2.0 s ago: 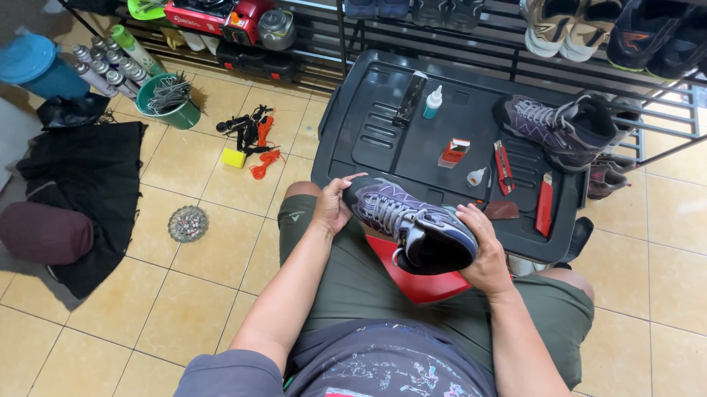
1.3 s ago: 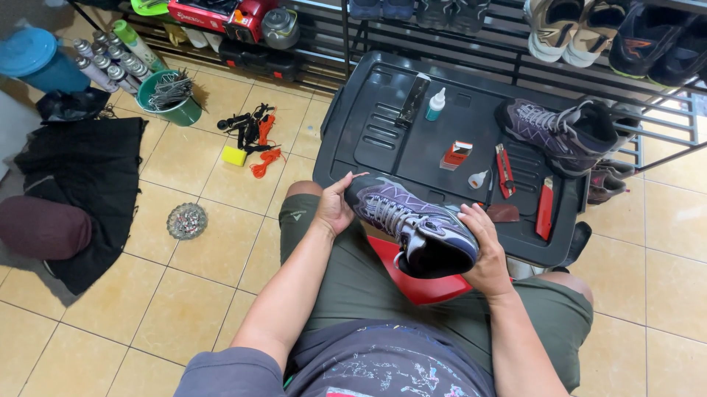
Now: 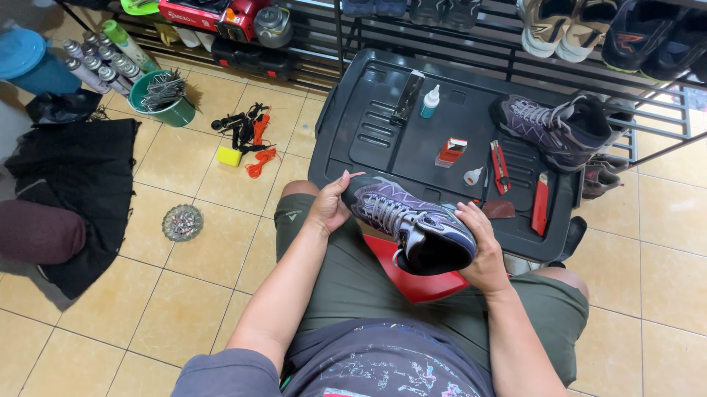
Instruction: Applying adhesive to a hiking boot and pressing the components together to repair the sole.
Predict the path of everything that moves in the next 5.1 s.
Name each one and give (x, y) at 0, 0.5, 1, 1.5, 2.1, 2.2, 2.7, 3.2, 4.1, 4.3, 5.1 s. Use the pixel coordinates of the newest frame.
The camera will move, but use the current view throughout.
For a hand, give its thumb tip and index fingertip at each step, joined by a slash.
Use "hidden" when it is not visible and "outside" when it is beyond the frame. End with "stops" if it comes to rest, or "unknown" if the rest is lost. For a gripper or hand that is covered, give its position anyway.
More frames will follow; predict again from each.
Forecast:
purple hiking boot: (410, 225) (407, 220) (400, 222) (429, 247) (436, 250) (435, 250) (439, 257) (441, 252) (436, 259) (436, 262) (432, 252)
left hand: (351, 171)/(365, 172) (352, 172)/(367, 175) (355, 166)/(362, 182) (465, 177)/(451, 184) (473, 175)/(469, 179) (465, 169)/(461, 186) (456, 174)/(442, 195) (466, 164)/(437, 159) (481, 188)/(464, 195) (484, 187)/(476, 188) (448, 164)/(460, 164)
right hand: (444, 248)/(455, 212) (453, 257)/(460, 209) (438, 280)/(439, 226) (458, 253)/(453, 229) (466, 170)/(455, 177) (464, 172)/(455, 177) (472, 180)/(459, 179) (468, 176)/(457, 178) (471, 185)/(451, 181) (471, 179)/(450, 189) (447, 179)/(438, 188)

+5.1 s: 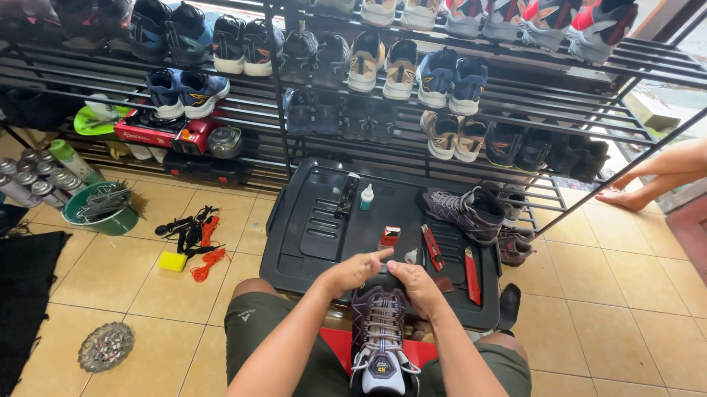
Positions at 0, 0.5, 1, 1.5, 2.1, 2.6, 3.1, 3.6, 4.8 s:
left hand: (382, 251)/(393, 250) (413, 262)/(402, 271) (404, 271)/(400, 269) (404, 265)/(400, 264) (392, 267)/(390, 275) (388, 270)/(388, 272) (390, 265)/(395, 267) (397, 273)/(397, 264) (396, 277)/(401, 267)
right hand: (384, 263)/(378, 273) (388, 260)/(379, 277) (386, 269)/(379, 290) (391, 268)/(387, 286) (395, 263)/(386, 273) (398, 264)/(385, 272) (398, 265)/(384, 273) (396, 265)/(386, 275) (400, 276)/(395, 272)

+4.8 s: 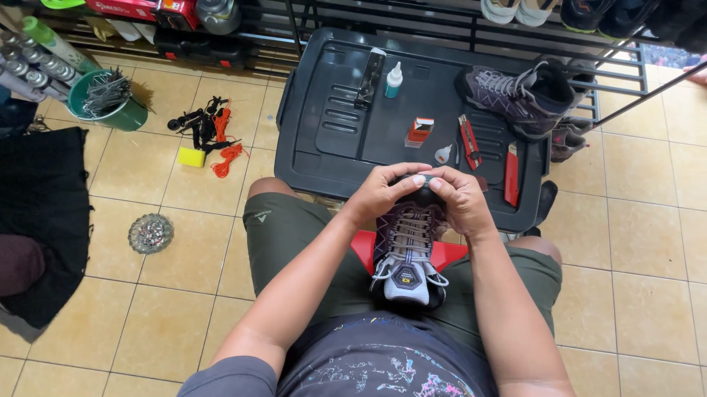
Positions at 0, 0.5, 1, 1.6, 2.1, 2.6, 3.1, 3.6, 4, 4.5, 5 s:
left hand: (425, 181)/(432, 169) (429, 179)/(431, 166) (429, 201)/(429, 166) (420, 186)/(415, 156) (423, 183)/(422, 159) (420, 176)/(423, 160) (420, 172)/(420, 164) (418, 171)/(418, 165) stops
right hand: (430, 179)/(424, 174) (431, 180)/(424, 173) (437, 171)/(429, 160) (427, 181)/(423, 164) (431, 175)/(427, 163) (428, 176)/(429, 163) (426, 173)/(424, 162) (425, 174)/(424, 161) (412, 181)/(425, 152) stops

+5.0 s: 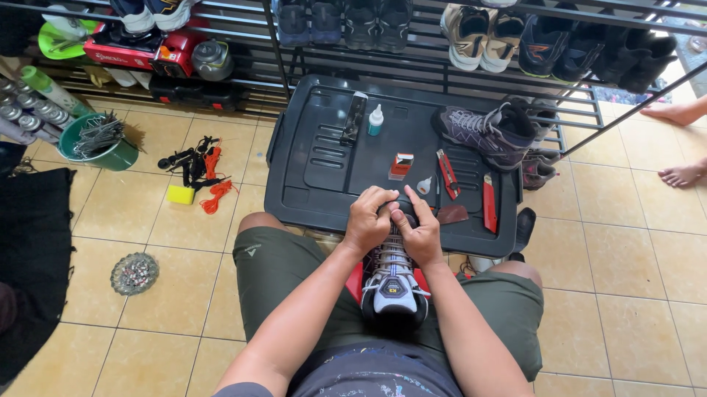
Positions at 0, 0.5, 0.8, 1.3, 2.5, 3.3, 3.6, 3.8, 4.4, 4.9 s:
purple hiking boot: (393, 266) (393, 265) (393, 266) (392, 266) (395, 251) (425, 208) (432, 211) (431, 211) stops
left hand: (396, 201)/(398, 196) (397, 201)/(398, 196) (397, 201)/(398, 196) (396, 200)/(397, 196) (384, 215)/(373, 207) (358, 194)/(344, 174) (354, 182)/(355, 167) (352, 182)/(355, 167) stops
right hand: (394, 210)/(407, 186) (395, 210)/(404, 187) (397, 208)/(405, 187) (400, 207)/(400, 190) (422, 208)/(435, 188) (461, 239)/(464, 198) (464, 240)/(470, 199) (461, 242)/(470, 196) (465, 244)/(474, 195) (467, 241)/(473, 199)

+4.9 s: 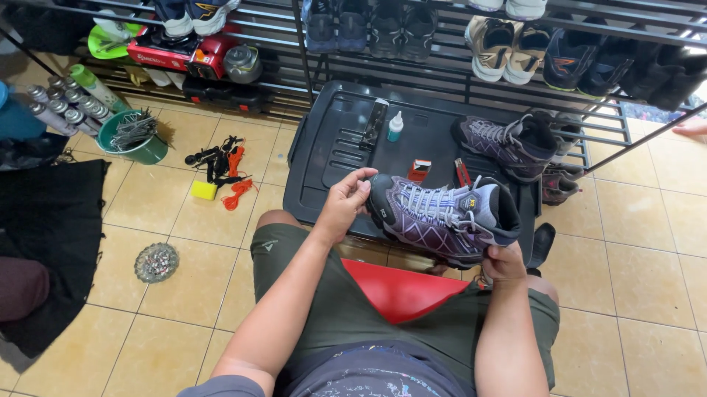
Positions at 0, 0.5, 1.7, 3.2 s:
purple hiking boot: (444, 218) (410, 207) (331, 178) (340, 164)
purple hiking boot: (506, 146) (506, 146) (506, 146) (516, 175)
left hand: (370, 182)/(376, 171) (391, 211)/(374, 206) (315, 164)/(326, 168) (435, 174)/(422, 163)
right hand: (484, 250)/(492, 209) (433, 230)/(442, 210) (393, 249)/(398, 220) (571, 168)/(575, 177)

